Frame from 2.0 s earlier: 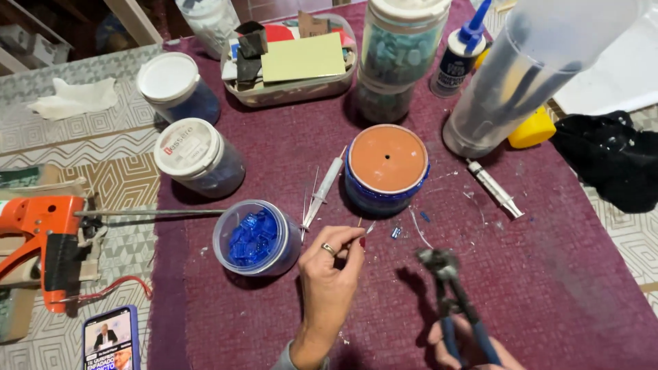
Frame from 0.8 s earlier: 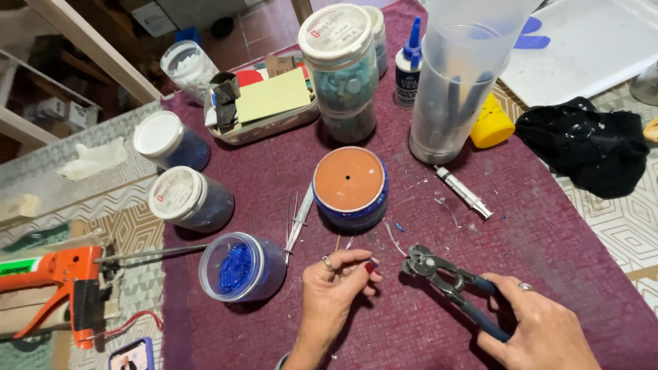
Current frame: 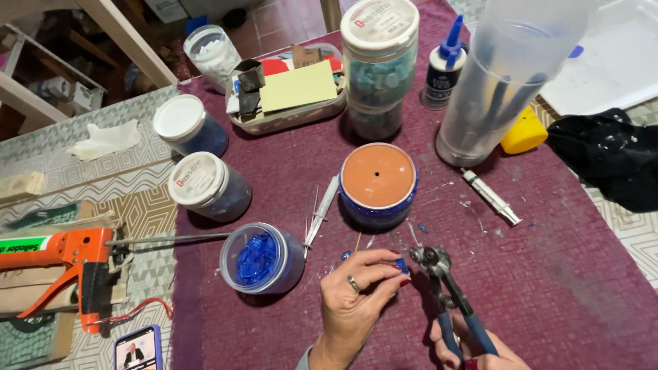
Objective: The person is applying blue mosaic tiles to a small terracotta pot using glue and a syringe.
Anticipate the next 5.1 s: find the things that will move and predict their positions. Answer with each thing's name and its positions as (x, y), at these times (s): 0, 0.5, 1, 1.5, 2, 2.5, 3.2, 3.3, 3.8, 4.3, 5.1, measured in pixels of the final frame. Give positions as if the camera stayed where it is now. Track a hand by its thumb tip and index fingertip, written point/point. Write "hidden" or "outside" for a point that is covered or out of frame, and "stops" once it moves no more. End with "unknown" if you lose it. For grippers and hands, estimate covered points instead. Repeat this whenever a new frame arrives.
tile nippers with blue handles: (452, 300) (439, 308) (442, 308) (439, 311) stops
left hand: (404, 281)/(401, 276) (398, 273)/(397, 263) (398, 275)/(398, 265) (394, 274)/(394, 268) (398, 278)/(400, 273) (395, 277)/(399, 273) (396, 276)/(397, 272) (398, 278)/(399, 275) (400, 279)/(401, 277) (398, 273)/(376, 265) (394, 270)/(375, 261)
right hand: (475, 357)/(433, 337) (465, 363)/(422, 337) (458, 353)/(424, 340) (456, 360)/(421, 342) (460, 365)/(420, 343) outside/(424, 343) (458, 368)/(433, 351) (458, 368)/(430, 347) (460, 366)/(419, 341) outside/(419, 343) (458, 361)/(427, 347)

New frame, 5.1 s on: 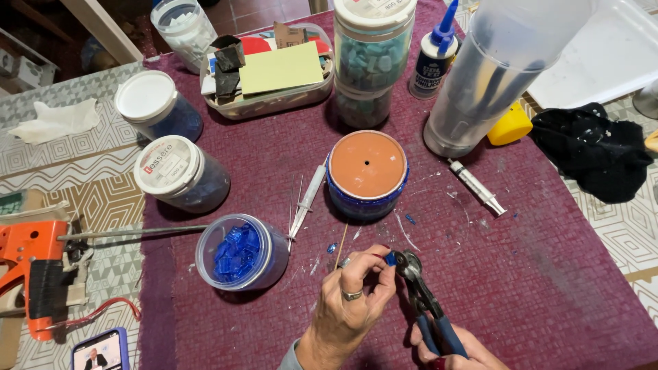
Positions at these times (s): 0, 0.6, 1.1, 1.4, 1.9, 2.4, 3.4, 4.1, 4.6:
tile nippers with blue handles: (425, 302) (426, 302) (425, 302) (424, 300) (424, 299) (423, 303) (428, 299) (436, 294) (430, 296)
square blue glass tile: (391, 258) (395, 263) (393, 261) (392, 260) (391, 259) (386, 257) (386, 256) (374, 248) (387, 261)
left hand: (388, 265)/(372, 256) (393, 270)/(375, 260) (392, 270)/(374, 257) (391, 269)/(376, 257) (388, 267)/(371, 257) (384, 265)/(370, 254) (385, 268)/(369, 241) (369, 256)/(370, 242) (383, 273)/(382, 256)
right hand: (448, 355)/(414, 342) (445, 362)/(411, 341) (448, 364)/(410, 340) (449, 366)/(410, 339) (444, 358)/(417, 342) (448, 362)/(407, 335) (449, 356)/(423, 342) (465, 357)/(431, 336) (461, 360)/(423, 340)

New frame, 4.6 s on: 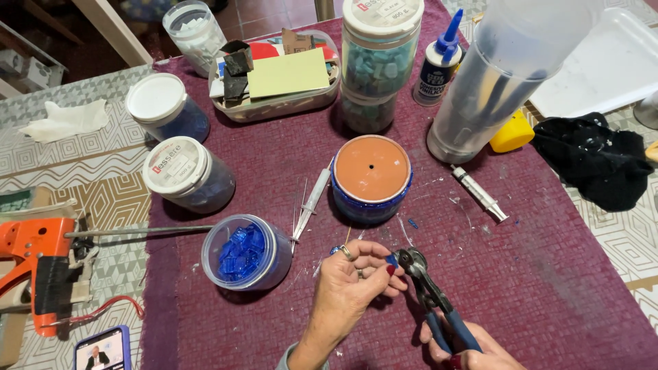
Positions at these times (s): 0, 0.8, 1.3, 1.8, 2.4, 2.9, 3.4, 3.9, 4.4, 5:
tile nippers with blue handles: (433, 297) (424, 308) (425, 307) (423, 308) (423, 310) (424, 312) (425, 313) (424, 310) (421, 309) (451, 296)
left hand: (387, 272)/(387, 256) (378, 277)/(375, 263) (376, 275)/(374, 260) (376, 276)/(376, 261) (374, 277)/(374, 262) (373, 278)/(374, 264) (371, 276)/(373, 265) (383, 280)/(379, 268) (387, 280)/(379, 272) (376, 277)/(381, 252)
right hand: (463, 360)/(425, 340) (446, 359)/(412, 345) (446, 360)/(413, 346) (450, 363)/(410, 344) (448, 365)/(408, 345) (452, 367)/(412, 344) (446, 363)/(419, 350) (455, 367)/(415, 332) (444, 364)/(405, 345) (478, 354)/(476, 293)

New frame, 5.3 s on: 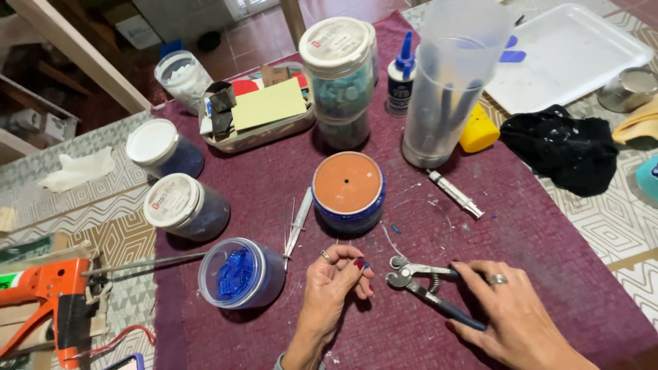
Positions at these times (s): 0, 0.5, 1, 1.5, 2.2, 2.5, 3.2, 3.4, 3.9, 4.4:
square blue glass tile: (365, 265) (372, 241) (379, 215) (387, 187) (383, 185) (382, 182) (381, 180) (382, 179) (401, 182) (395, 190)
left hand: (358, 265)/(360, 256) (391, 273)/(385, 259) (394, 269)/(391, 256) (382, 257)/(376, 244) stops
right hand: (456, 326)/(458, 264) (432, 293)/(416, 270) (418, 261)/(407, 253) (400, 197)/(391, 188) (396, 189)/(386, 185) (398, 187)/(385, 182) (394, 191)/(382, 181) (394, 188)/(383, 181) (410, 183)/(410, 171) (404, 192)/(401, 185)

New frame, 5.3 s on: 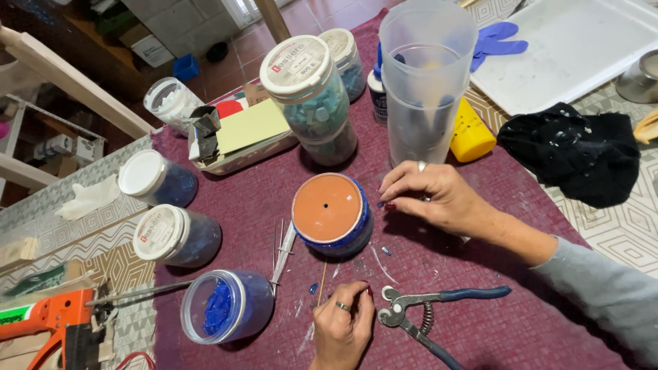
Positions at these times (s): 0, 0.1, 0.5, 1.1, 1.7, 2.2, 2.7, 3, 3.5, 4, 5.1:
square blue glass tile: (381, 203) (375, 208) (370, 206) (367, 203) (368, 205) (368, 204) hidden hidden hidden hidden hidden
left hand: (365, 294)/(365, 286) (365, 294)/(366, 286) (366, 296)/(369, 288) (366, 296)/(368, 288) (367, 296)/(369, 288) (365, 297)/(367, 289) (376, 326)/(366, 345) (380, 341)/(376, 346) (311, 330)/(308, 309) (301, 316)/(299, 301) (244, 277)/(239, 263)
right hand: (397, 205)/(386, 201) (390, 210)/(379, 206) (384, 207)/(375, 206) (378, 207)/(369, 201) (377, 213)/(369, 204) (385, 207)/(373, 191) (426, 301)/(415, 281) (414, 344)/(404, 318) (424, 311)/(416, 271) (372, 258)/(373, 250) (317, 349)/(309, 336)

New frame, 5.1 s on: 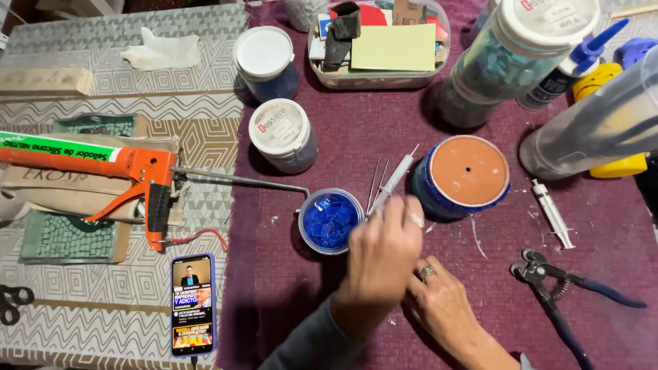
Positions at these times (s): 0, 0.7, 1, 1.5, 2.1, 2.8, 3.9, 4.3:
open clear jar of blue tiles: (331, 221) (331, 221) (331, 221) (342, 224) (334, 191) (336, 215) (332, 221) (332, 221)
left hand: (402, 212)/(406, 198) (363, 167)/(367, 165) (357, 159)/(359, 159) (366, 252)/(351, 182) (360, 218)/(356, 155) (362, 243)/(356, 180) (511, 212)/(520, 202) (526, 209)/(526, 197)
right hand: (407, 292)/(404, 280) (380, 197)/(383, 179) (374, 184)/(373, 175) (393, 236)/(385, 210) (437, 274)/(427, 252) (526, 252)/(527, 235) (544, 203)/(548, 180) (546, 206)/(541, 188)

